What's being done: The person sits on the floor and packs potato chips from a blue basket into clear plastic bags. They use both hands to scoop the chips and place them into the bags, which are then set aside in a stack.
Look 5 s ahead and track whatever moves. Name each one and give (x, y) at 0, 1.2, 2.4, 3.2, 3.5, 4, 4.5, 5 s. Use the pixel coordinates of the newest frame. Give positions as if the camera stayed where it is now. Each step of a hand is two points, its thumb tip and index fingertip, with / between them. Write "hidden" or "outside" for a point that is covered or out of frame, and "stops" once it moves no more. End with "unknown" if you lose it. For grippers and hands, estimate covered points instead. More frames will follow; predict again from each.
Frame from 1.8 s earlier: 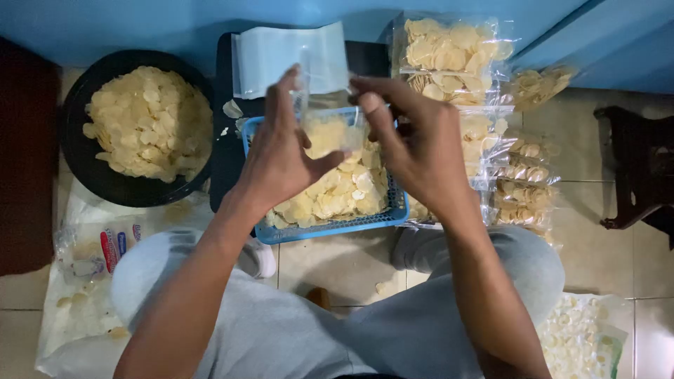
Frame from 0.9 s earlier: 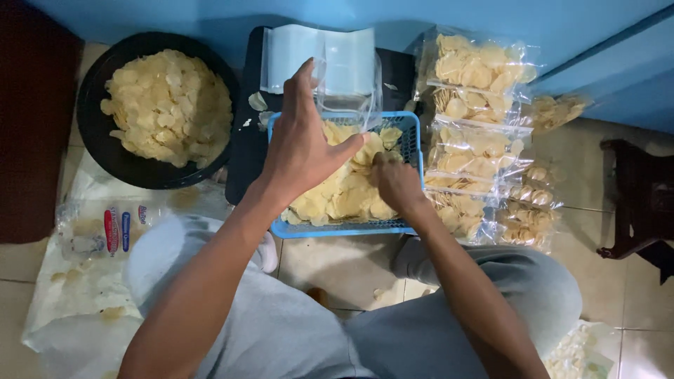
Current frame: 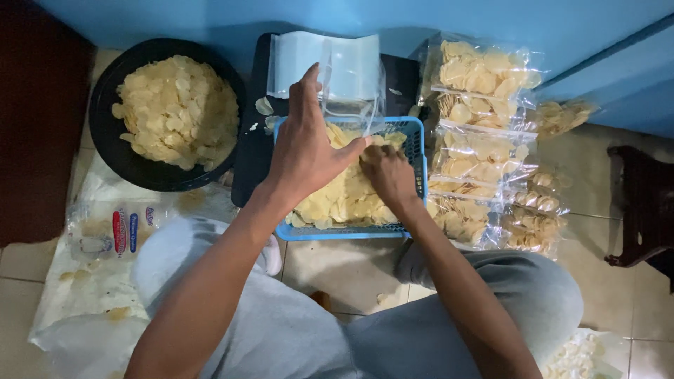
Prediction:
clear plastic zip bag: (350, 118) (372, 147) (382, 151) (387, 151) (375, 130) (347, 129) (343, 122) (344, 123)
handful of potato chips: hidden (419, 120) (399, 137) (404, 143) hidden hidden hidden hidden
left hand: (366, 140)/(318, 66) (376, 174)/(363, 100) (376, 185)/(372, 104) (379, 189)/(375, 109) (383, 161)/(355, 81) (369, 160)/(314, 80) (363, 141)/(309, 69) (366, 141)/(310, 66)
right hand: (363, 161)/(372, 151) (437, 115)/(434, 103) (401, 136)/(401, 121) (421, 128)/(413, 113) (442, 104)/(424, 90) (411, 154)/(410, 175) (367, 202)/(365, 172) (391, 167)/(396, 133)

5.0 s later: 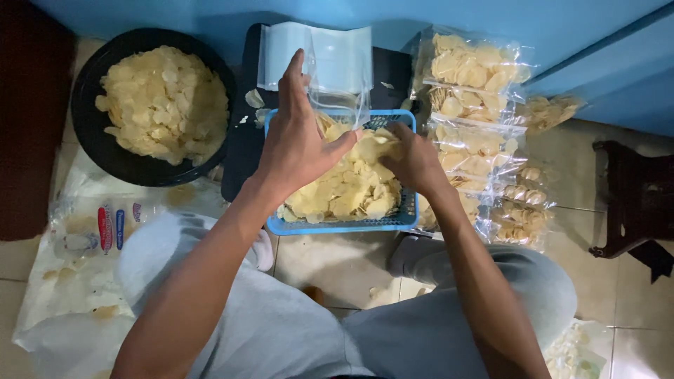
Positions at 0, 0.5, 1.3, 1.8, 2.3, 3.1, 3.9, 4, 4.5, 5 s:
clear plastic zip bag: (337, 114) (342, 115) (349, 130) (363, 134) (364, 135) (339, 113) (340, 124) (343, 125) (375, 143) (387, 152)
handful of potato chips: hidden hidden hidden hidden hidden hidden (390, 146) (402, 130) (414, 128) (423, 131)
left hand: (359, 133)/(302, 55) (360, 140)/(313, 59) (358, 164)/(323, 70) (367, 170)/(345, 77) (366, 171)/(351, 81) (360, 140)/(307, 63) (347, 159)/(313, 82) (349, 161)/(318, 84) (367, 180)/(363, 106) (382, 188)/(377, 106)
right hand: (383, 160)/(389, 126) (396, 170)/(392, 175) (406, 125)/(410, 101) (402, 114)/(411, 130) (390, 127)/(403, 105) (385, 145)/(392, 162) (392, 152)/(387, 144) (412, 135)/(407, 128) (410, 126)/(418, 114) (417, 137)/(426, 116)

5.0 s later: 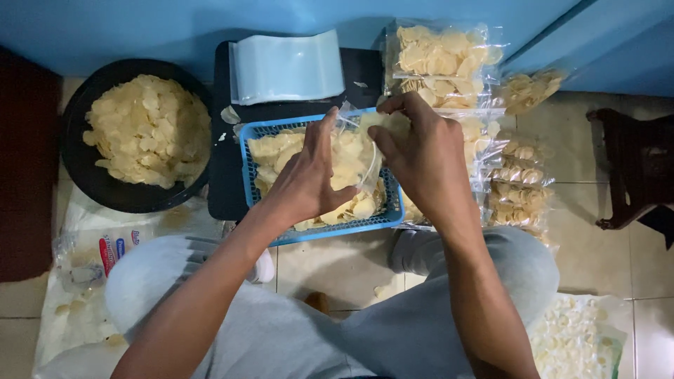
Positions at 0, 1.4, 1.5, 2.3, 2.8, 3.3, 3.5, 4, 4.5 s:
clear plastic zip bag: (354, 153) (310, 129) (309, 121) (334, 96) (330, 93) (324, 108) (317, 130) (241, 136) (278, 161)
left hand: (355, 189)/(337, 109) (334, 145)/(276, 83) (341, 146)/(276, 87) (304, 137)/(305, 125) (343, 141)/(287, 122) (302, 165)/(282, 132) (289, 160)/(263, 130) (164, 127)/(208, 93) (224, 114)/(270, 129)
right hand: (375, 136)/(380, 114) (387, 116)/(379, 117) (384, 144)/(373, 122) (358, 151)/(341, 144) (343, 151)/(328, 147) (413, 74)/(425, 67) (396, 110)/(420, 89) (315, 165)/(309, 162) (324, 192)/(313, 183)

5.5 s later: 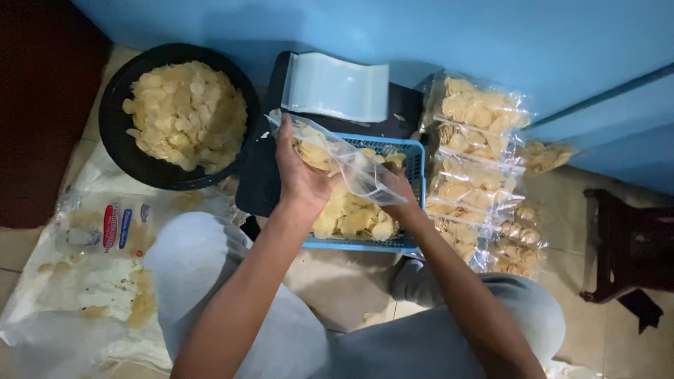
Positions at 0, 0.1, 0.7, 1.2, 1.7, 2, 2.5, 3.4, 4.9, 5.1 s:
clear plastic zip bag: (335, 158) (335, 158) (337, 160) (343, 165) (349, 166) (358, 172) (356, 166) (357, 172) stops
handful of potato chips: hidden hidden (437, 143) (389, 158) (388, 178) hidden hidden hidden hidden hidden
left hand: (278, 112)/(316, 120) (282, 115)/(320, 125) (280, 131)/(316, 142) (304, 141)/(327, 155) (304, 132)/(314, 160) (321, 142)/(336, 163) (318, 148)/(346, 151) (304, 138)/(327, 154) (317, 140)/(330, 158) (317, 143)/(328, 158)
right hand: (360, 182)/(372, 169) (362, 187)/(367, 178) (438, 143)/(443, 129) (400, 168)/(391, 159) (405, 183)/(397, 183) (396, 189)/(385, 173) (399, 169)/(393, 167) (390, 218)/(385, 213) (426, 176)/(415, 161) (412, 183)/(409, 171)

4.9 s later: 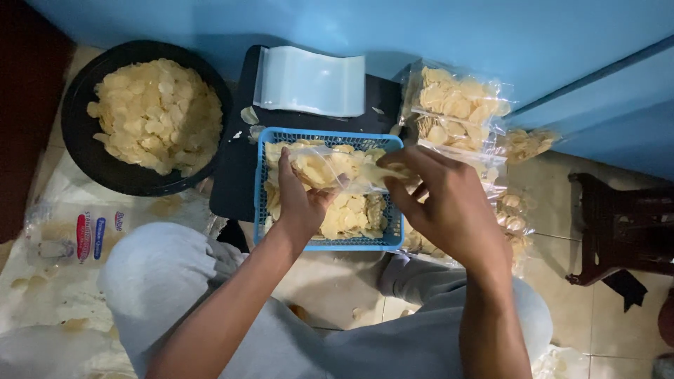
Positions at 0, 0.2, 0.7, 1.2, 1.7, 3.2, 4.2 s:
clear plastic zip bag: (335, 169) (335, 170) (337, 182) (341, 179) (351, 176) (339, 168) (329, 173)
left hand: (285, 142)/(303, 158) (285, 144)/(301, 158) (309, 154)/(322, 173) (303, 158)/(327, 175) (322, 169)/(328, 184) (317, 154)/(290, 167) (280, 136)/(291, 153)
right hand: (393, 180)/(381, 164) (382, 186)/(378, 173) (362, 187)/(359, 178) (363, 182)/(352, 165) (382, 184)/(363, 160) (374, 191)/(348, 162) (356, 188)/(330, 174)

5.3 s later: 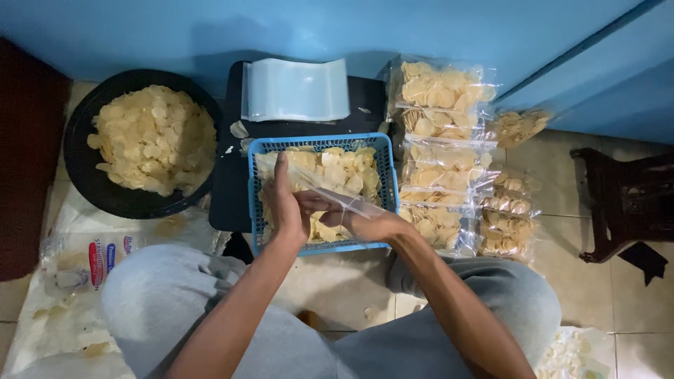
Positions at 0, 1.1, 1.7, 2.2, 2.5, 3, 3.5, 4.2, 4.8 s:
clear plastic zip bag: (321, 187) (312, 182) (293, 171) (299, 179) (300, 177) stops
handful of potato chips: hidden hidden hidden hidden hidden hidden (374, 141) (332, 177) (320, 180)
left hand: (279, 157)/(270, 178) (267, 149)/(287, 156) (242, 140)/(280, 145) (248, 143)/(288, 150) (250, 142)/(293, 149) (253, 140)/(295, 150) (249, 144)/(291, 148) (300, 150)/(274, 153) (262, 149)/(303, 154)
right hand: (319, 219)/(298, 199) (342, 206)/(330, 189) (378, 165)/(373, 170) (365, 214)/(366, 218) (349, 207)/(349, 199) (364, 209)/(360, 187) (386, 140)/(383, 121) (340, 187)/(325, 167) (327, 185)/(327, 185)

